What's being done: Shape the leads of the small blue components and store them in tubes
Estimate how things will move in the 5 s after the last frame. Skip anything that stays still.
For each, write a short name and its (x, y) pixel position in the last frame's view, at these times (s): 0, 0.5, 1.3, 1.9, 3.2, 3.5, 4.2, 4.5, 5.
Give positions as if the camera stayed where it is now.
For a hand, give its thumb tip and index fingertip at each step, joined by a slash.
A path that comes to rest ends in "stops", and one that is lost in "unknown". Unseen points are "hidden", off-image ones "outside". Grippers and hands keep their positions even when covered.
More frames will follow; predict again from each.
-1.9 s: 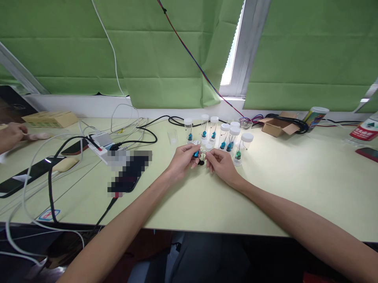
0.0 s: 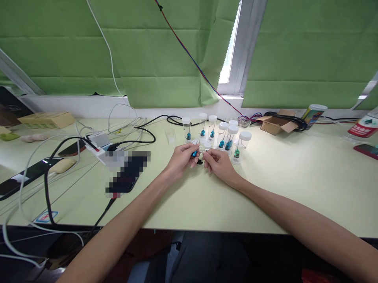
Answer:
right hand: (203, 153)/(206, 163) (203, 152)/(206, 163) (202, 153)/(206, 165) (202, 154)/(205, 165) (204, 150)/(205, 154) (207, 148)/(208, 151) stops

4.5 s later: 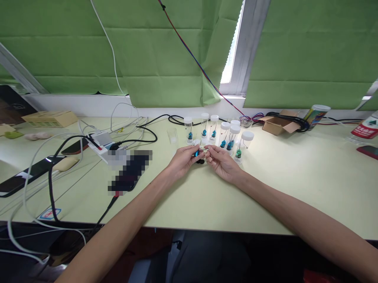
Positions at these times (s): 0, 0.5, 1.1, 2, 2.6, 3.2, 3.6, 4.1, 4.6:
right hand: (209, 147)/(206, 148) (209, 148)/(208, 149) (210, 148)/(208, 150) (209, 147)/(207, 151) (208, 147)/(207, 152) (207, 148)/(206, 154) stops

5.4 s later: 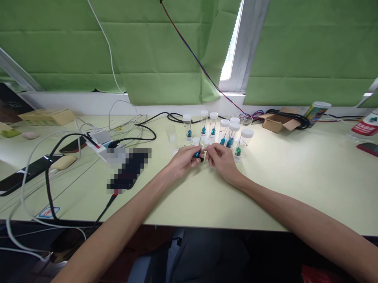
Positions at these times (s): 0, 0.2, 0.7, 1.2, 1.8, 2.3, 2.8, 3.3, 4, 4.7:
left hand: (203, 146)/(203, 152) (203, 146)/(204, 152) (205, 145)/(206, 152) (204, 145)/(205, 149) (204, 145)/(201, 150) (202, 143)/(201, 147) (203, 142)/(199, 148) (203, 143)/(201, 151) (208, 148)/(210, 157) (210, 150)/(213, 152)
right hand: (207, 146)/(207, 155) (208, 144)/(209, 156) (209, 143)/(208, 153) (210, 143)/(207, 150) (212, 143)/(208, 149) (208, 148)/(206, 149) (206, 158)/(202, 162) (206, 159)/(203, 162) (210, 145)/(209, 149) (214, 143)/(213, 148)

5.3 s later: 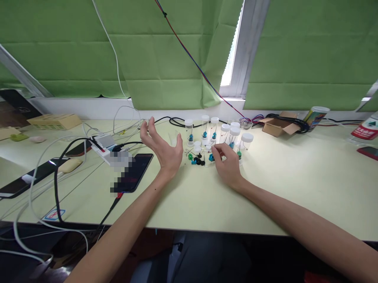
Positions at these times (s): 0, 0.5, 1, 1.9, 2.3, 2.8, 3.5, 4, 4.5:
clear plastic tube: (174, 138) (171, 140) (196, 149) (203, 154) (203, 154) (204, 156) stops
left hand: (179, 136)/(155, 118) (178, 137)/(172, 131) (199, 151)/(201, 141) (203, 160)/(211, 152) (204, 161)/(211, 152) (205, 161)/(212, 154) stops
right hand: (214, 148)/(212, 153) (213, 149)/(211, 154) (212, 150)/(209, 153) (221, 145)/(219, 149) (222, 144)/(220, 149) (219, 146)/(217, 148) (214, 148)/(219, 142) (216, 148)/(212, 146) (216, 149)/(212, 148)

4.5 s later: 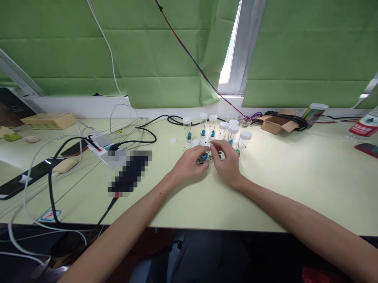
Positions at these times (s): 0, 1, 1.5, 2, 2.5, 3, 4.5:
left hand: (205, 161)/(212, 154) (205, 160)/(211, 154) (205, 160)/(210, 155) (204, 160)/(208, 157) (203, 161)/(208, 157) (204, 160)/(210, 154) (205, 154)/(208, 144)

